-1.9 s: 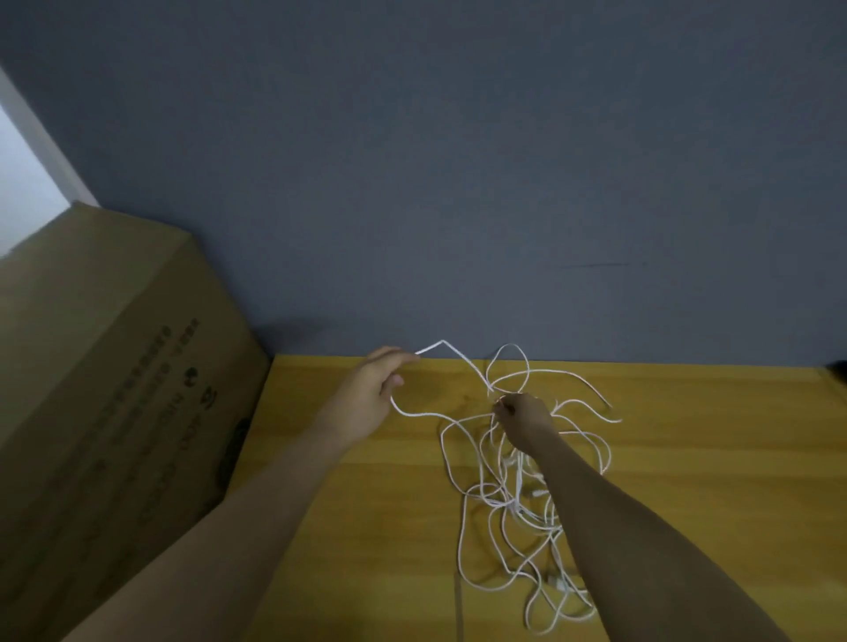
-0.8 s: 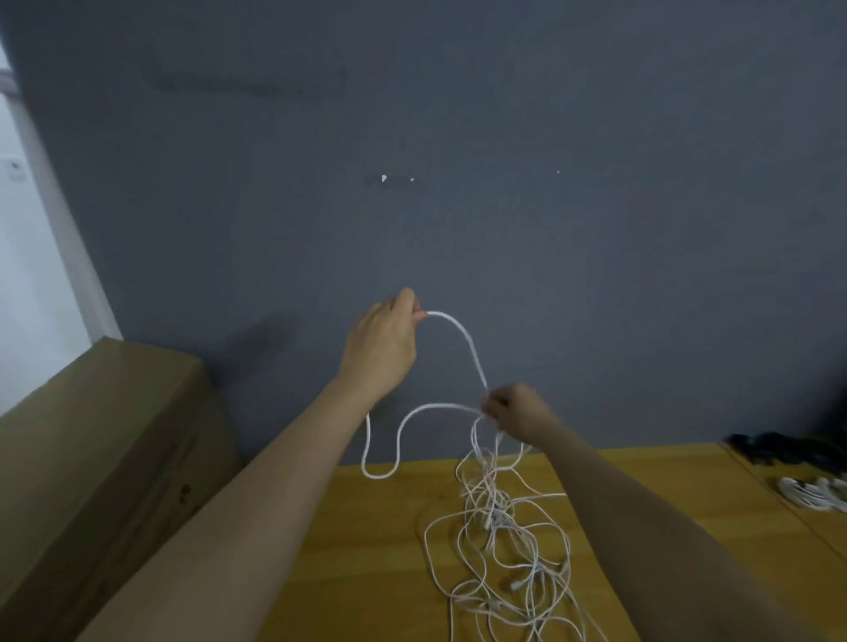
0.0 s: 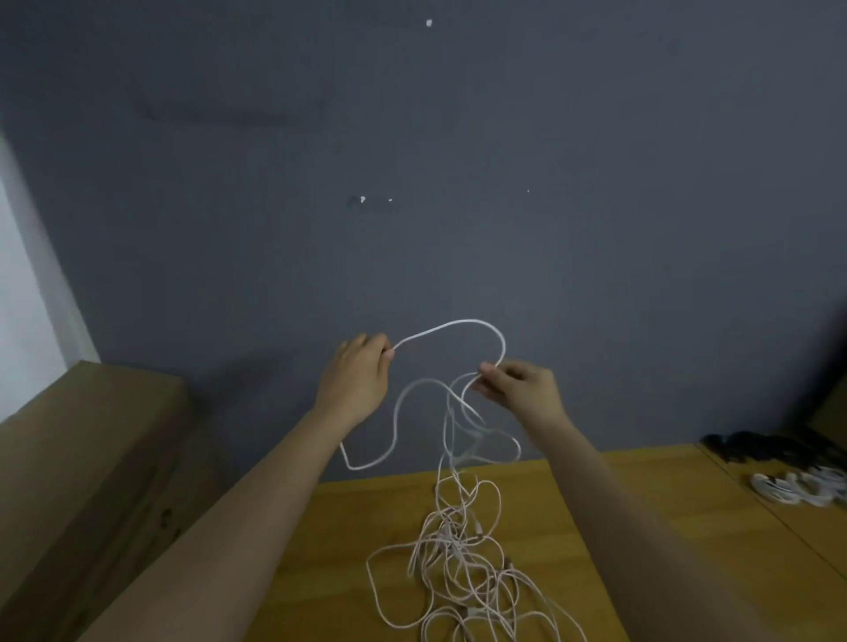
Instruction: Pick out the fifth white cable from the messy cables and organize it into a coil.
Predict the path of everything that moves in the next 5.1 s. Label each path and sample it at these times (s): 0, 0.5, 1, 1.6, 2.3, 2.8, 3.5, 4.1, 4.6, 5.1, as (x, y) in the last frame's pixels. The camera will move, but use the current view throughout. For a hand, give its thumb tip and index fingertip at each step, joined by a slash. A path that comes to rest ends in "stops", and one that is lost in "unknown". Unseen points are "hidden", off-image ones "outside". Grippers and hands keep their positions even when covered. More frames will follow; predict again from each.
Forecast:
white cable: (450, 334) (438, 324) (442, 347) (413, 389) (421, 418) (421, 430) (472, 415) (494, 344) (468, 366) (479, 366)
left hand: (384, 345)/(381, 355) (409, 357)/(397, 376) (407, 392)/(410, 397) (329, 374)/(330, 379) (352, 401)/(364, 404) (370, 435)/(361, 418) (462, 406)/(463, 420) (450, 381)/(456, 390) (461, 302)/(473, 323) (470, 348)/(474, 338)
right hand: (485, 368)/(482, 376) (463, 353)/(468, 361) (504, 358)/(501, 374) (522, 377)/(528, 393) (490, 373)/(496, 376) (480, 400)/(481, 418) (487, 380)/(481, 370) (549, 328)/(536, 346) (484, 385)/(485, 385) (482, 380)/(499, 366)

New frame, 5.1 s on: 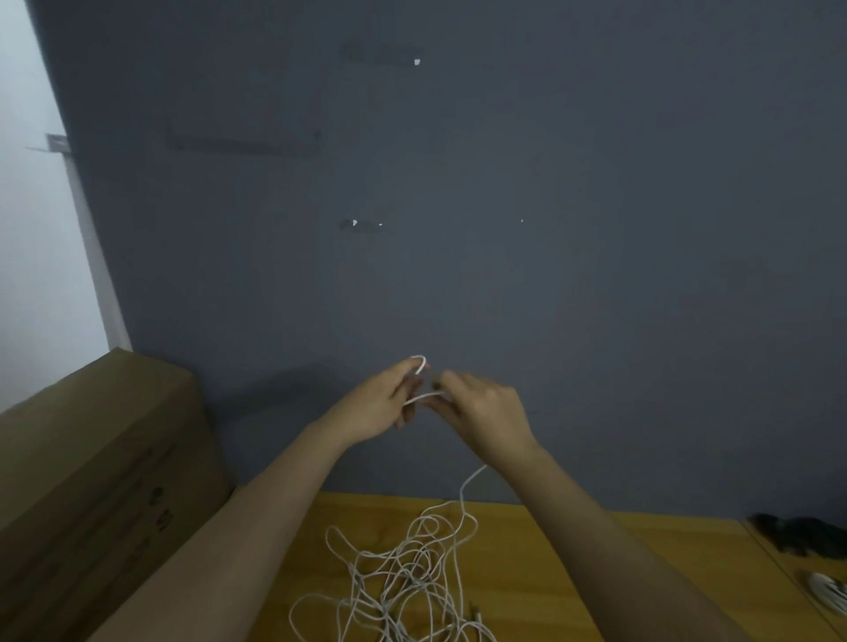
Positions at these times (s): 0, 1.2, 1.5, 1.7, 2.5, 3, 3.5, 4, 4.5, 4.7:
white cable: (423, 392) (372, 370) (395, 394) (403, 379) (398, 394) (348, 358) (368, 375) (333, 364) (281, 376) (295, 391)
left hand: (418, 372)/(430, 363) (382, 343)/(389, 344) (392, 385)/(392, 405) (395, 356)/(382, 402) (389, 367)/(391, 388) (349, 324)/(353, 336) (361, 373)/(343, 406) (305, 314)/(309, 348) (314, 365)/(311, 380) (317, 400)/(308, 409)
right hand: (422, 407)/(439, 394) (377, 449)/(381, 447) (425, 386)/(427, 382) (434, 370)/(419, 352) (413, 355)/(404, 387) (353, 440)/(354, 440) (390, 369)/(390, 375) (358, 383)/(342, 431) (298, 454)/(296, 476) (315, 460)/(313, 468)

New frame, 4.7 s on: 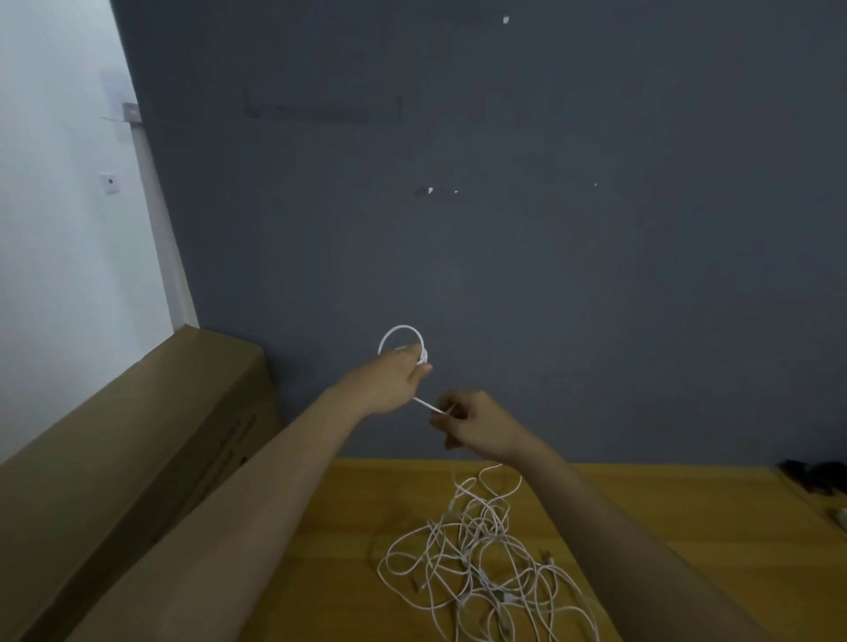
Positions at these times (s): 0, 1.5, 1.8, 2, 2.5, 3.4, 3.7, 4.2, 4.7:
white cable: (408, 353) (417, 328) (481, 425) (487, 459) (427, 454) (465, 439) (440, 422) (400, 411) (417, 439)
left hand: (429, 362)/(417, 371) (444, 322)/(443, 337) (488, 415)/(471, 448) (491, 435)/(470, 464) (413, 416)/(410, 445) (458, 405)/(442, 437) (426, 382)/(430, 416) (423, 397)/(426, 413) (457, 472)/(426, 464)
right hand: (433, 417)/(437, 424) (437, 427)/(444, 432) (504, 420)/(508, 424) (506, 437)/(507, 456) (517, 508)/(514, 506) (464, 454)/(466, 443) (452, 466)/(458, 485) (428, 496)/(438, 503) (463, 476)/(471, 487)

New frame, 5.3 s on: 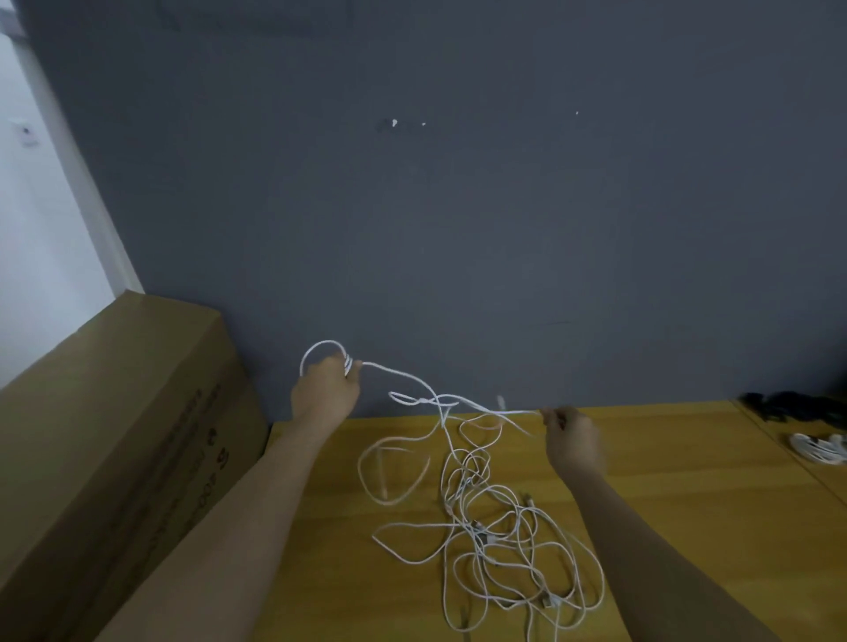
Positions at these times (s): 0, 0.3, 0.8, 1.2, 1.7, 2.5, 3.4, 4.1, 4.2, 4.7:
white cable: (347, 367) (395, 350) (392, 332) (339, 299) (402, 299) (453, 398) (377, 420) (379, 396) (367, 394) (340, 380)
left hand: (356, 358)/(341, 369) (413, 348)/(393, 366) (407, 324)/(407, 345) (344, 282)/(350, 306) (410, 286)/(416, 309) (480, 416)/(467, 416) (395, 418)/(381, 431) (401, 397)/(383, 411) (391, 393)/(377, 403) (346, 383)/(330, 388)
right hand: (547, 407)/(547, 424) (495, 364)/(501, 345) (448, 406)/(454, 397) (504, 396)/(503, 398) (500, 354)/(499, 354) (497, 399)/(491, 389) (532, 417)/(517, 426) (418, 434)/(419, 422) (413, 436)/(417, 437) (490, 372)/(489, 376)

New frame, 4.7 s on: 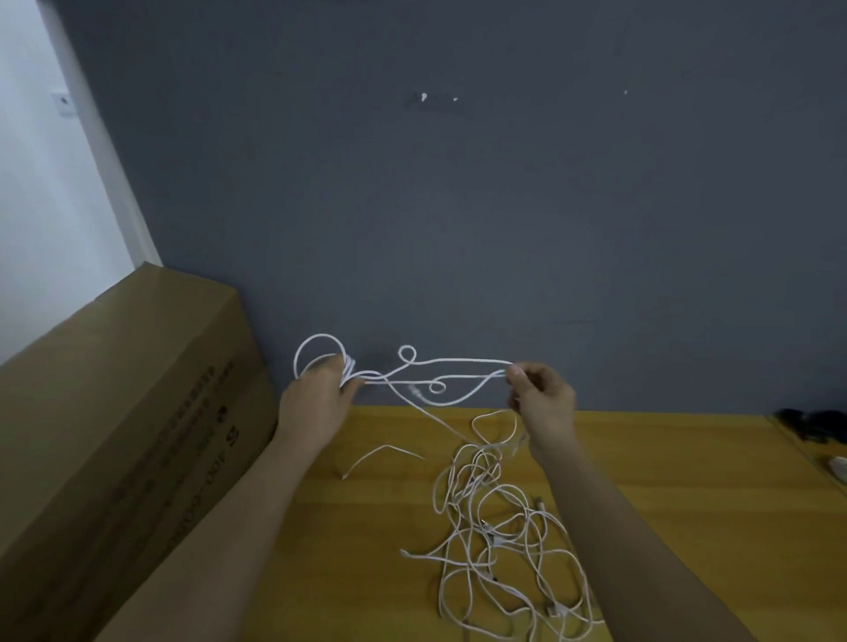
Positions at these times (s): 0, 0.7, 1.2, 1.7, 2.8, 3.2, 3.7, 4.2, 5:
white cable: (351, 368) (416, 365) (389, 318) (326, 309) (389, 321) (395, 303) (410, 327) (447, 351) (404, 308)
left hand: (357, 371)/(340, 375) (433, 371)/(429, 375) (402, 316)/(398, 320) (337, 302)/(319, 312) (380, 266)/(354, 317) (403, 265)/(399, 289) (442, 322)/(428, 354) (444, 302)/(423, 338) (434, 312)/(420, 318)
right hand: (510, 370)/(509, 375) (450, 385)/(444, 353) (452, 395)/(449, 382) (539, 374)/(542, 366) (468, 292)/(475, 319) (418, 363)/(400, 361) (442, 350)/(444, 350) (453, 346)/(439, 361) (445, 355)/(421, 364)

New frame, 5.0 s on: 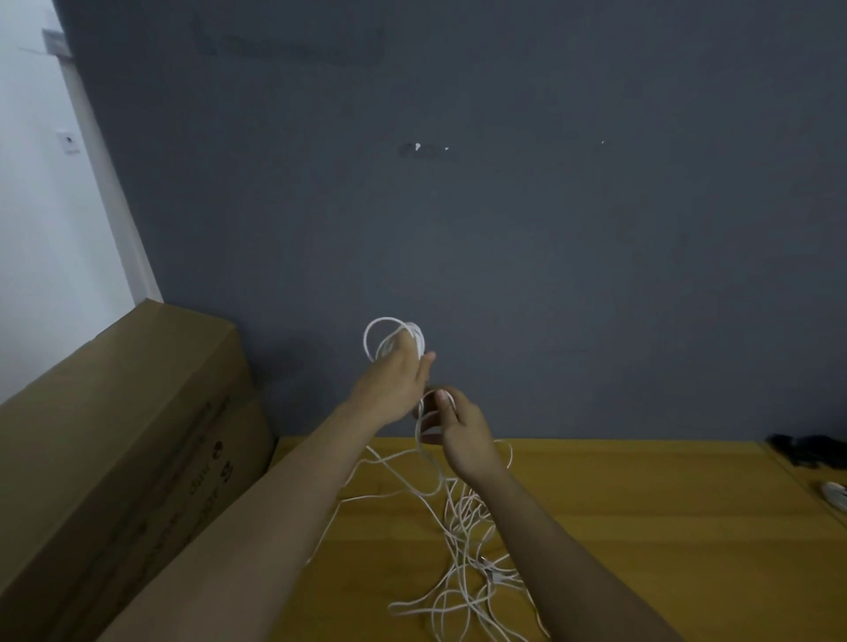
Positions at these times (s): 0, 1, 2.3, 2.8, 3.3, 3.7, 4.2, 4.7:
white cable: (401, 344) (356, 362) (460, 343) (361, 262) (387, 339) (443, 386) (462, 362) (459, 336)
left hand: (430, 347)/(416, 353) (372, 359)/(365, 377) (444, 291)/(439, 329) (378, 246)/(381, 251) (413, 353)/(392, 339) (467, 393)/(436, 415) (485, 350)/(444, 371) (488, 327)/(444, 350)
right hand: (442, 390)/(418, 399) (552, 435)/(543, 441) (487, 377)/(471, 356) (512, 498)/(502, 493) (554, 409)/(542, 445) (558, 375)/(565, 382) (515, 374)/(522, 357) (490, 387)/(499, 415)

